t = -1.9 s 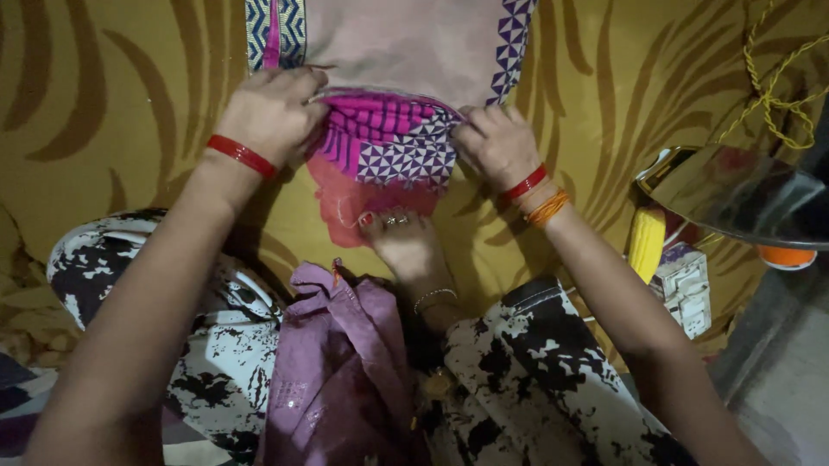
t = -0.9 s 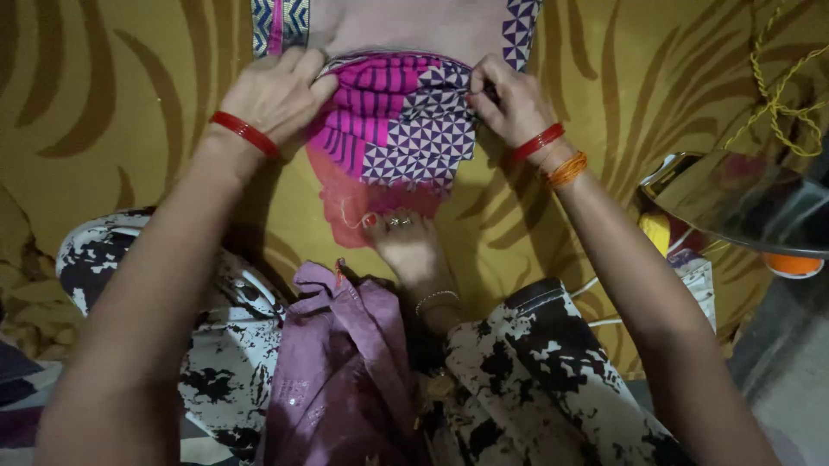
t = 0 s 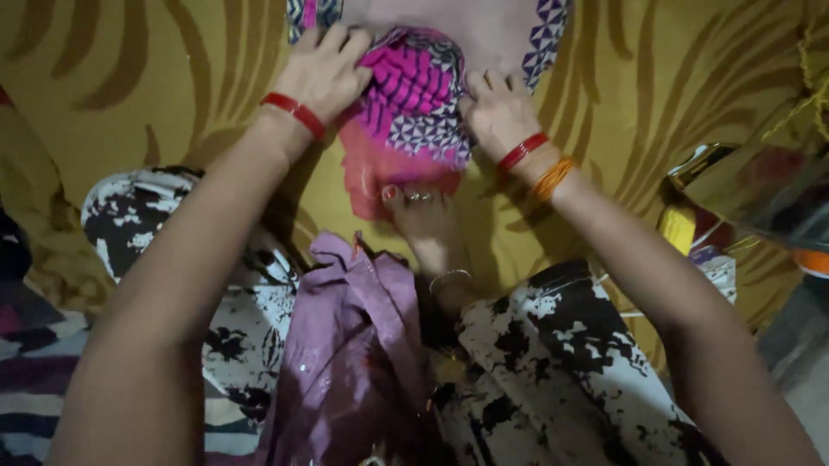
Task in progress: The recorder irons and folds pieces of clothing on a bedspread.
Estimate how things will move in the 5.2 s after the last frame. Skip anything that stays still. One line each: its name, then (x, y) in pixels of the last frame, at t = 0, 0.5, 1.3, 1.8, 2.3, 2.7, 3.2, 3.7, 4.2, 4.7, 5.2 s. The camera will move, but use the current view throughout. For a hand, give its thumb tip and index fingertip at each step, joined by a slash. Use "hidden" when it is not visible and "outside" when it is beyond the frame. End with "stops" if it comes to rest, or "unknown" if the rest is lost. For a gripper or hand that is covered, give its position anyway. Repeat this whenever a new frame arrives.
pink saree with patterned border: (425, 45) (455, 41) (428, 48) (446, 31) (455, 21) (467, 14) (465, 12) (463, 18) (427, 16) (397, 43) (389, 51)
right hand: (471, 116)/(474, 110) (511, 78)/(508, 75) (479, 156)/(478, 145) (437, 68)/(455, 5) (514, 27)/outside (545, 32)/(576, 19) (567, 18)/outside outside outside outside outside

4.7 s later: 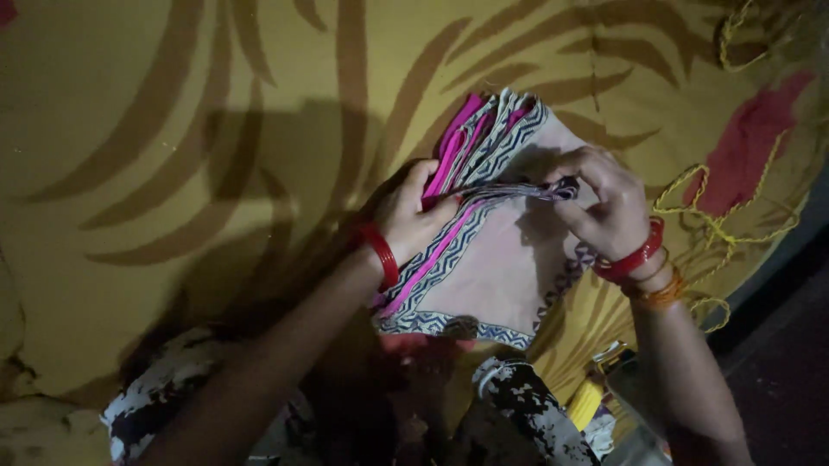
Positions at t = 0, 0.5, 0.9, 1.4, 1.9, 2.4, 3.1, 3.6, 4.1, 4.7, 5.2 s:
pink saree with patterned border: (490, 227) (486, 236) (491, 237) (494, 248) (486, 250) (472, 241) (499, 196) (514, 206) (512, 201) (540, 198) (542, 207)
left hand: (455, 196)/(441, 163) (449, 207)/(455, 165) (459, 203)/(460, 153) (451, 181)/(462, 150) (449, 176)/(462, 156) (440, 178)/(460, 143) (447, 212)/(466, 160) (512, 172)/(544, 121) (512, 160)/(538, 107) (457, 173)/(413, 143) (486, 204)/(477, 178)
right hand: (559, 196)/(555, 174) (536, 168)/(532, 142) (540, 177)/(524, 160) (561, 193)/(543, 162) (522, 179)/(493, 132) (502, 178)/(483, 150) (490, 210)/(531, 166) (506, 198)/(552, 158) (593, 196)/(643, 175) (483, 206)/(518, 174) (503, 171)/(520, 151)

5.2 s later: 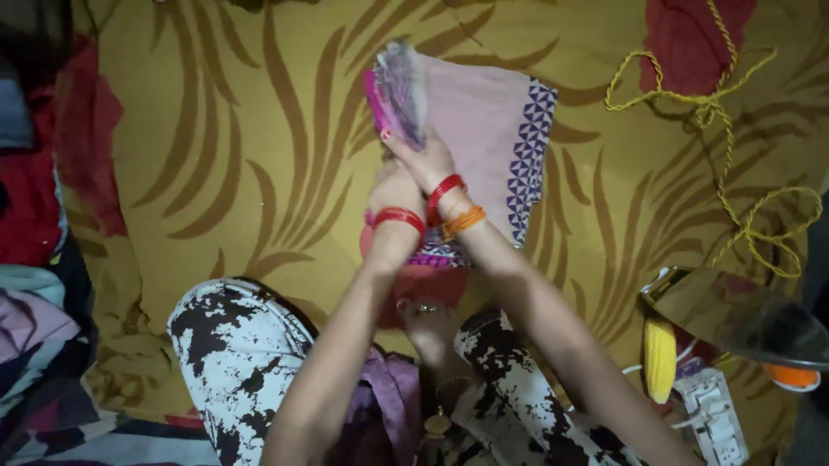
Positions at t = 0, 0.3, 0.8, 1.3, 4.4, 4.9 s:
pink saree with patterned border: (460, 155) (469, 157) (395, 185) outside outside outside
left hand: (418, 177)/(403, 162) (440, 221)/(427, 175) (371, 202)/(385, 197) (223, 41)/(248, 19) outside outside
right hand: (388, 137)/(413, 123) (399, 146)/(418, 116) (370, 244)/(367, 221) (332, 140)/(291, 122) outside outside

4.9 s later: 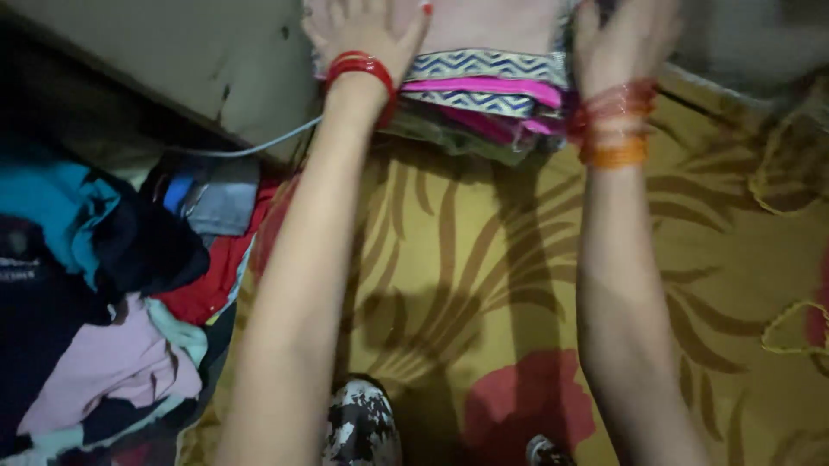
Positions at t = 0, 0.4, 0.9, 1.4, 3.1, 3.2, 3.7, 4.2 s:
pink saree with patterned border: (453, 32) (428, 42) (390, 111) (390, 111) (390, 111) (390, 111) (390, 111) hidden
beige dotted pants: hidden hidden outside outside outside outside (459, 385) (617, 380)
right hand: (568, 14)/outside (420, 109)/outside (445, 245)/(431, 187) outside outside (54, 312)/(32, 320) outside outside/(592, 447)

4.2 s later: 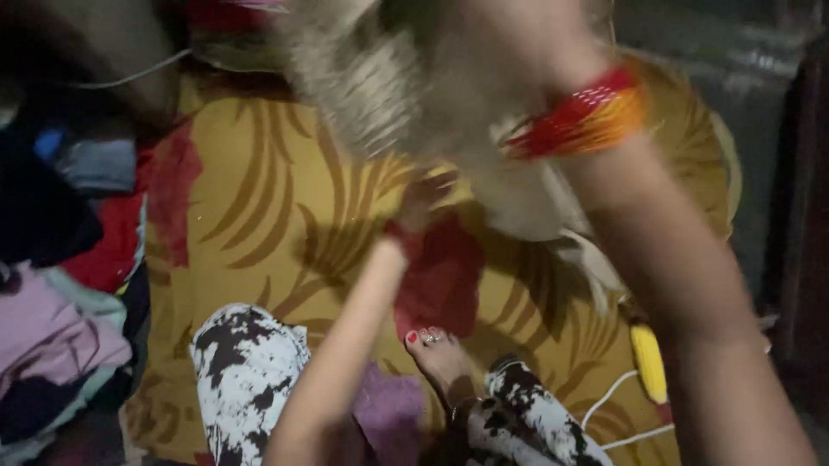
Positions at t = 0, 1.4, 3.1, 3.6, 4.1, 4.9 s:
beige dotted pants: (440, 91) (402, 231) (392, 185) (368, 195) (359, 226) (355, 223)
left hand: (431, 185)/(436, 164) (240, 262)/(233, 233) (180, 201)/(159, 179) unknown
right hand: (370, 37)/(367, 19) (515, 168)/(525, 167) (520, 231)/(521, 216) (483, 304)/(477, 296) (495, 217)/(500, 200) (507, 193)/(506, 187)

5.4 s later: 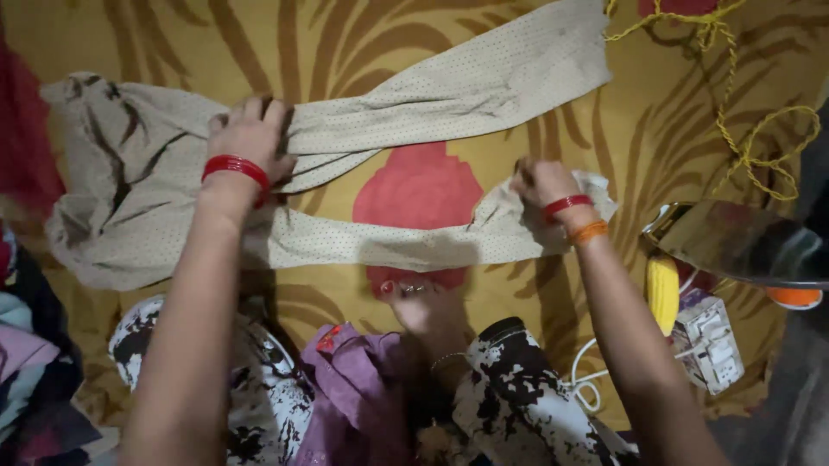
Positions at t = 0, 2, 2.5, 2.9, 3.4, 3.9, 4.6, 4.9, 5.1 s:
beige dotted pants: (317, 155) (365, 149) (381, 126) (361, 124) (360, 125) (362, 126) (353, 117) (337, 114) (333, 119)
right hand: (515, 185)/(523, 171) (709, 38)/(718, 38) outside (410, 130)/(410, 77) (525, 50)/(541, 13) unknown

